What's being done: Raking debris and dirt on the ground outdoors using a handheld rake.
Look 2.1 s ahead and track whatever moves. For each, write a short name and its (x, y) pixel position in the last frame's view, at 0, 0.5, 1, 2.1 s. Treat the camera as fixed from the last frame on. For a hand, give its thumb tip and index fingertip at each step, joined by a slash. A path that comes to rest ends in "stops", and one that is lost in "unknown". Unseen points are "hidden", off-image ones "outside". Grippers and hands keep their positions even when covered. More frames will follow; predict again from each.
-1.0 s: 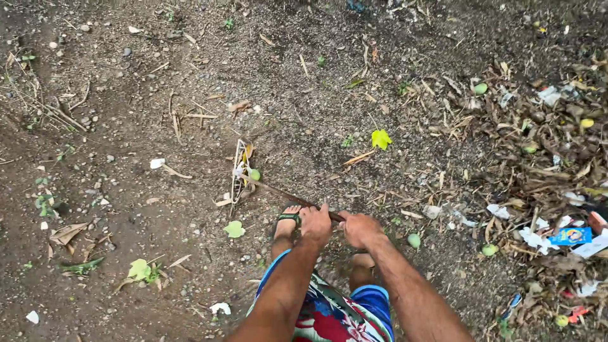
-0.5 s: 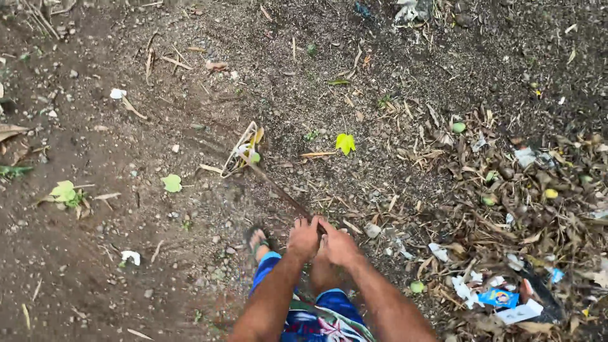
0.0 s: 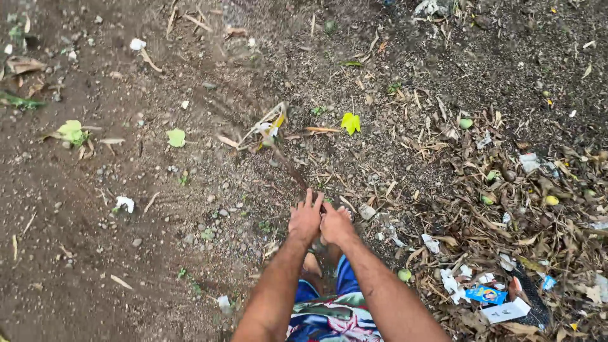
rake with wooden handle: (288, 165) (333, 198) (434, 252) (446, 258)
small green mango: (269, 140) (305, 172) (406, 240) (430, 235)
long yellow leaf: (277, 123) (305, 164) (394, 225) (427, 227)
left hand: (322, 220)/(319, 194) (388, 249)/(378, 222) (500, 318)/(492, 287) (481, 340)/(481, 333)
right hand: (322, 216)/(324, 204) (391, 244)/(386, 229) (504, 307)/(497, 292) outside

